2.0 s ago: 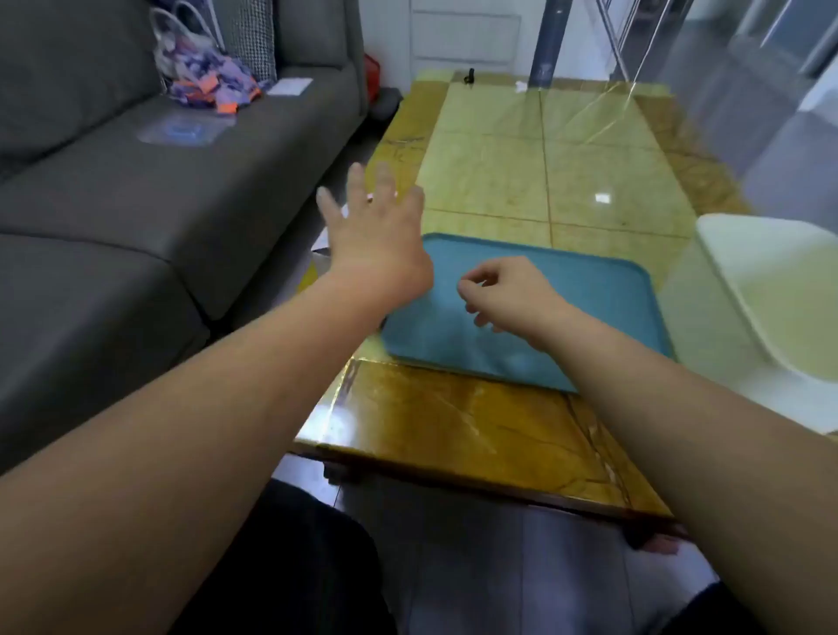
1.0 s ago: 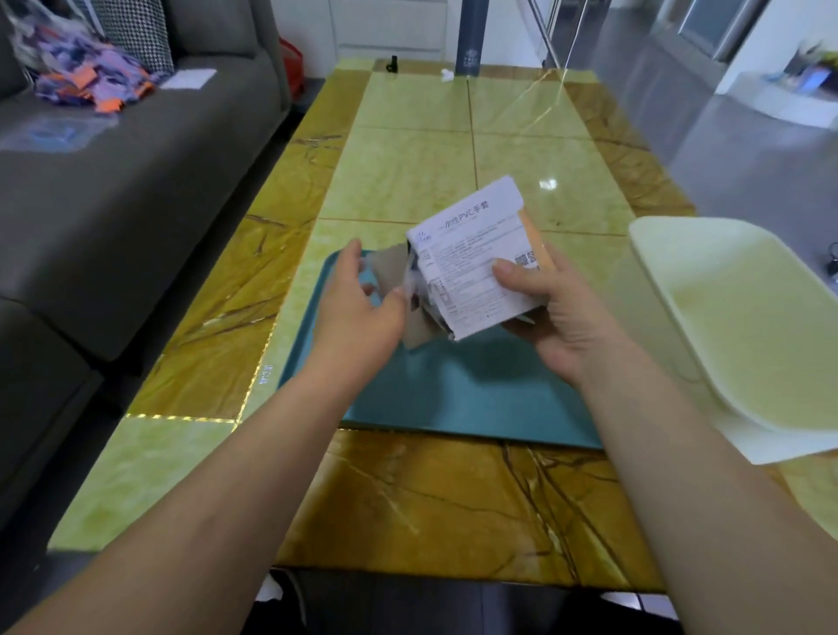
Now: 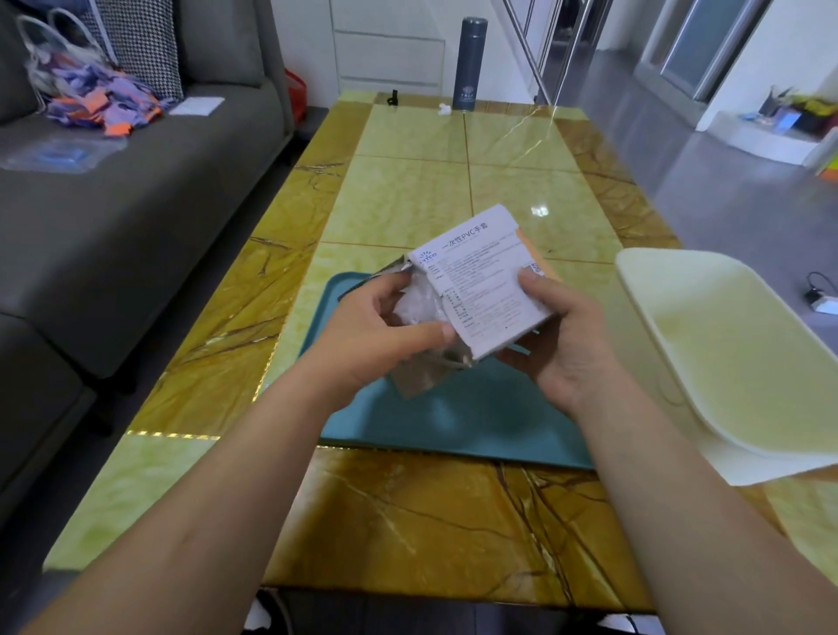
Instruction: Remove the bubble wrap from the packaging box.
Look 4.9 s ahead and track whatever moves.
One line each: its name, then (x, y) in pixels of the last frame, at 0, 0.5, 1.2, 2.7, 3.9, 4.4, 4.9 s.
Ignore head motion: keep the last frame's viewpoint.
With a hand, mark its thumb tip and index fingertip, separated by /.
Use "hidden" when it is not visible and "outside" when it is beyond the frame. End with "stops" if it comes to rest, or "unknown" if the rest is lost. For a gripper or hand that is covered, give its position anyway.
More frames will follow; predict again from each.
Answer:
white cardboard glove box: (479, 281) (490, 275) (546, 256) (546, 213) (650, 43) (592, 68) (197, 115)
large wad of clear plastic gloves: (419, 301) (433, 289) (436, 319) (489, 358) (480, 359) (448, 349) (448, 349)
left hand: (453, 337)/(436, 280) (477, 322)/(466, 266) (398, 337)/(412, 315) (490, 350)/(469, 268) (526, 344)/(509, 304) (469, 176)/(473, 170) (269, 206)/(273, 210)
right hand: (516, 282)/(501, 280) (505, 271)/(489, 276) (560, 247)/(582, 245) (573, 200)/(543, 217) (674, 32)/(687, 99) (614, 88)/(559, 126) (284, 321)/(293, 326)

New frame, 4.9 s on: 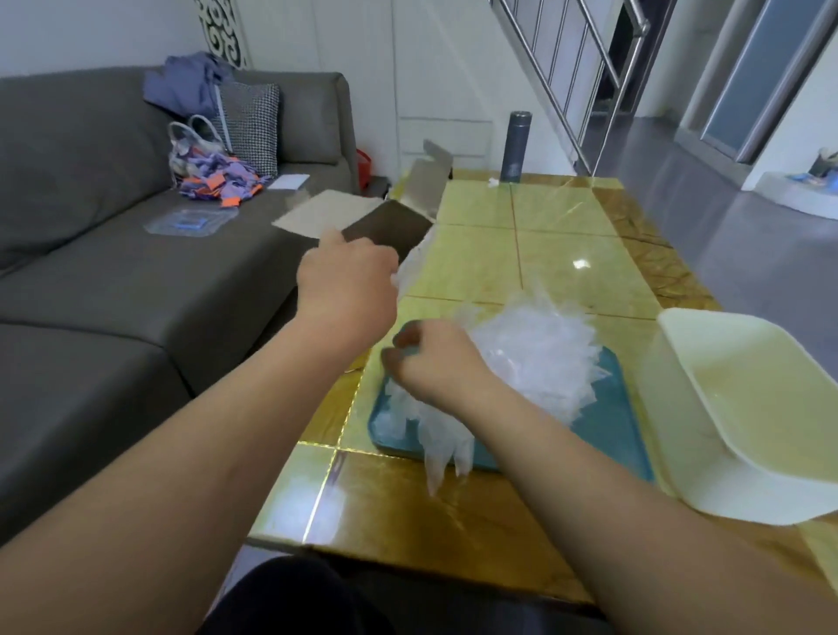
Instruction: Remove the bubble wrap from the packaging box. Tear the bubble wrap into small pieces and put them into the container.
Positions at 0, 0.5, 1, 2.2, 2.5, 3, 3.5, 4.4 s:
white cardboard glove box: (380, 236) (349, 321) (363, 340) stops
small bunch of clear plastic gloves: hidden hidden hidden (451, 402) (453, 395) (445, 373) (468, 396) (474, 419)
left hand: (386, 275)/(387, 277) (377, 345)/(350, 359) (394, 339)/(392, 313) (442, 413)/(437, 383) (421, 382)/(429, 380) (430, 345)/(419, 316) (431, 361)/(439, 308) (446, 366)/(455, 379)
right hand: (391, 354)/(393, 358) (409, 405)/(403, 376) (420, 380)/(417, 363) (451, 414)/(443, 381) (464, 409)/(469, 372) (434, 444)/(465, 327) (500, 381)/(508, 413) (517, 390)/(500, 421)

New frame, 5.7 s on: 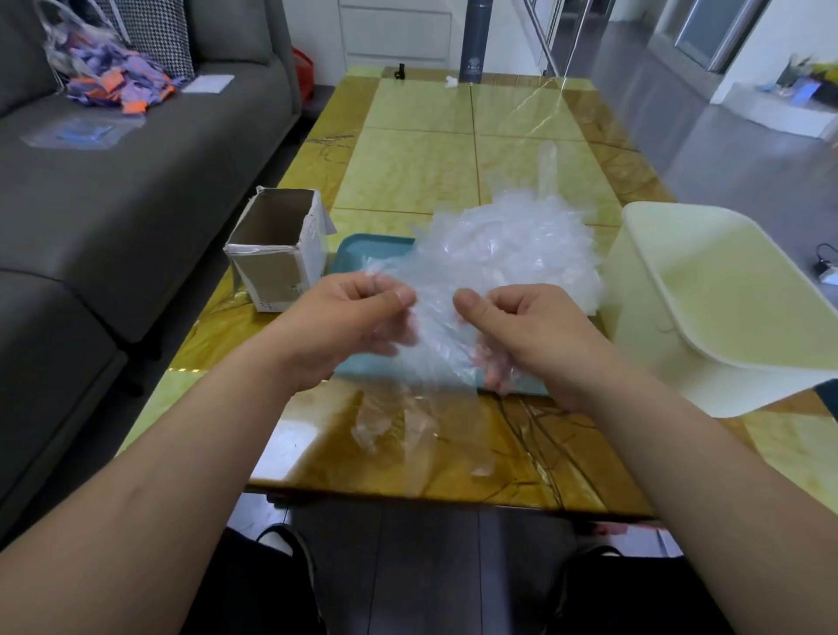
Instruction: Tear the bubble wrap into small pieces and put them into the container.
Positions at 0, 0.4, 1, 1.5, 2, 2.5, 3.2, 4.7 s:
small bunch of clear plastic gloves: (432, 367) (436, 338) (494, 360) (473, 339) (445, 345) (410, 340) (432, 353) (439, 329)
left hand: (408, 298)/(412, 307) (388, 288)/(396, 297) (406, 348)/(399, 345) (352, 265)/(357, 274) (447, 316)/(446, 291) (400, 328)/(397, 298) (420, 303)/(411, 282) (417, 315)/(425, 322)
right hand: (458, 287)/(467, 329) (496, 273)/(493, 329) (517, 301)/(517, 318) (497, 285)/(484, 289) (447, 284)/(439, 314) (466, 266)/(455, 278) (449, 305)/(431, 320) (462, 302)/(462, 324)

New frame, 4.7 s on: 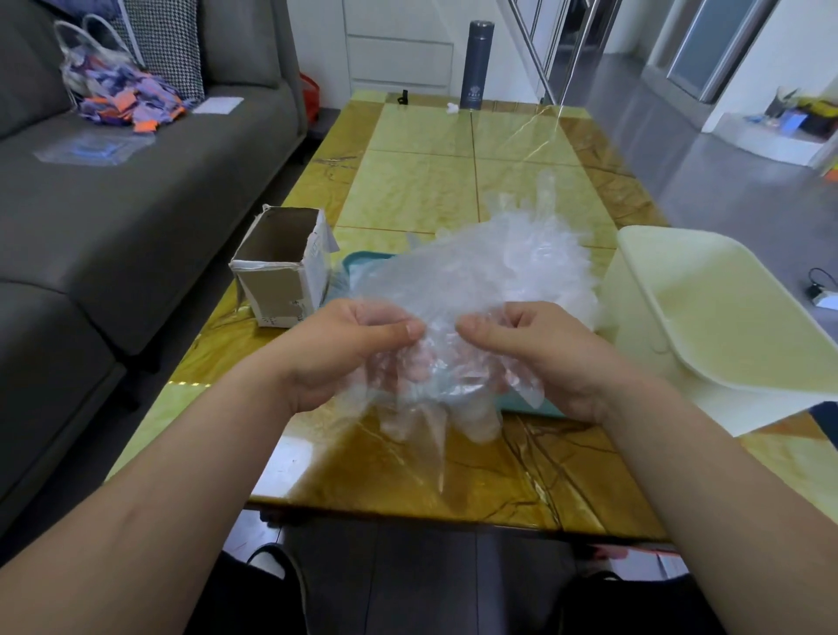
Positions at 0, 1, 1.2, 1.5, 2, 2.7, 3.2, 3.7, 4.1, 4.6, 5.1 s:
small bunch of clear plastic gloves: (439, 347) (621, 243) (712, 263) (748, 269) (705, 312) stops
small bunch of clear plastic gloves: hidden hidden hidden hidden hidden hidden (477, 320) (446, 291) (435, 289) (470, 315) (447, 334)
left hand: (418, 332)/(425, 339) (589, 259)/(580, 260) (683, 266)/(678, 268) (720, 278)/(691, 274) (747, 309)/(699, 291) (602, 294)/(620, 300) (467, 310)/(468, 295) (406, 243)/(410, 237) (399, 269)/(401, 233) (421, 277)/(411, 278) (386, 270)/(406, 279)
right hand: (463, 321)/(461, 342) (663, 232)/(674, 231) (745, 281)/(763, 283) (791, 291)/(778, 291) (754, 253)/(761, 213) (682, 232)/(665, 242) (498, 286)/(488, 288) (501, 288)/(495, 235) (477, 270)/(473, 275) (516, 272)/(485, 280) (517, 368)/(502, 342)

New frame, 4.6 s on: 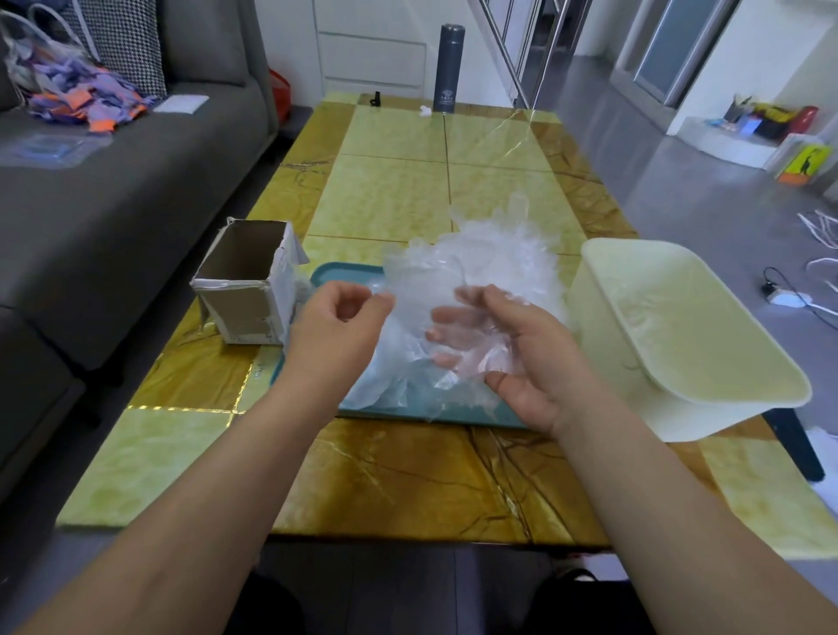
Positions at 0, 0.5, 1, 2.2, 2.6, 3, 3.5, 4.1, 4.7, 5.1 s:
small bunch of clear plastic gloves: (439, 334) (417, 359) (461, 473) (482, 342) (453, 364) (464, 366) (466, 401) (427, 435) (441, 417) (440, 435)
left hand: (389, 297)/(380, 297) (353, 290)/(374, 298) (449, 346)/(449, 353) (375, 296)/(389, 302) (412, 308)/(419, 309) (420, 322)/(419, 319) (349, 390)/(344, 375) (412, 349)/(411, 340) (404, 307)/(397, 334) (415, 320)/(406, 345)
right hand: (483, 291)/(453, 299) (486, 385)/(471, 359) (439, 389)/(443, 382) (580, 255)/(567, 279) (469, 293)/(469, 321) (489, 281)/(446, 317) (477, 319)/(473, 327) (457, 324)/(446, 346) (458, 328)/(444, 353) (443, 331)/(419, 358)

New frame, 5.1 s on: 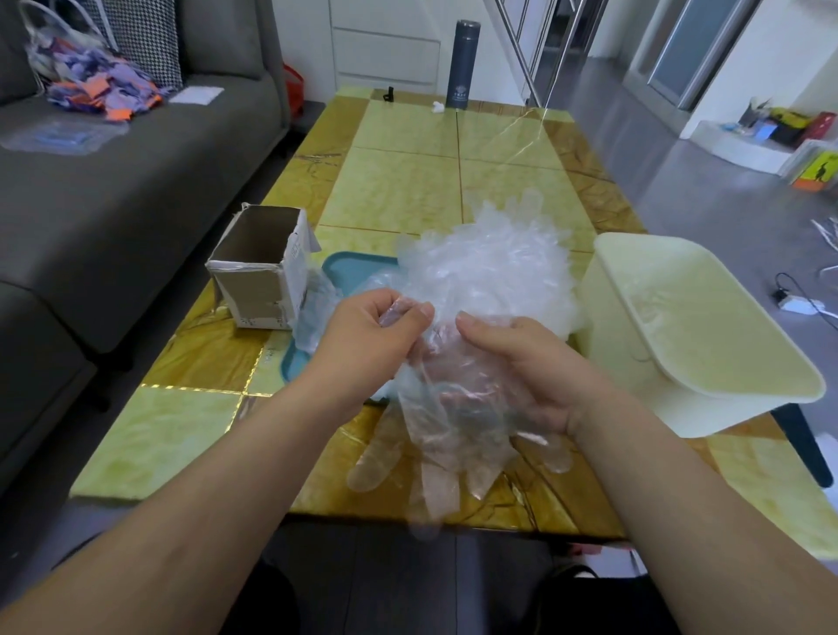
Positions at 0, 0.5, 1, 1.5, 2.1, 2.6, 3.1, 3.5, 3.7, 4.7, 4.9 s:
small bunch of clear plastic gloves: (456, 406) (473, 395) (471, 375) (461, 398) (458, 372) (573, 281) (694, 284) (684, 338) stops
left hand: (427, 305)/(417, 331) (377, 423)/(365, 411) (423, 384)/(411, 384) (349, 290)/(352, 307) (427, 319)/(428, 317) (553, 256)/(562, 251) (680, 274)/(642, 289) (679, 271)/(638, 268) (649, 278)/(630, 276) (400, 355)/(368, 312) (389, 362)/(382, 349)
right hand: (455, 317)/(430, 344) (481, 306)/(462, 317) (496, 290)/(478, 293) (479, 313)/(459, 314) (503, 340)/(490, 352) (618, 262)/(619, 269) (763, 314)/(741, 311) (719, 268)/(725, 234) (626, 344)/(627, 306) (421, 318)/(412, 302) (414, 341)/(414, 324)

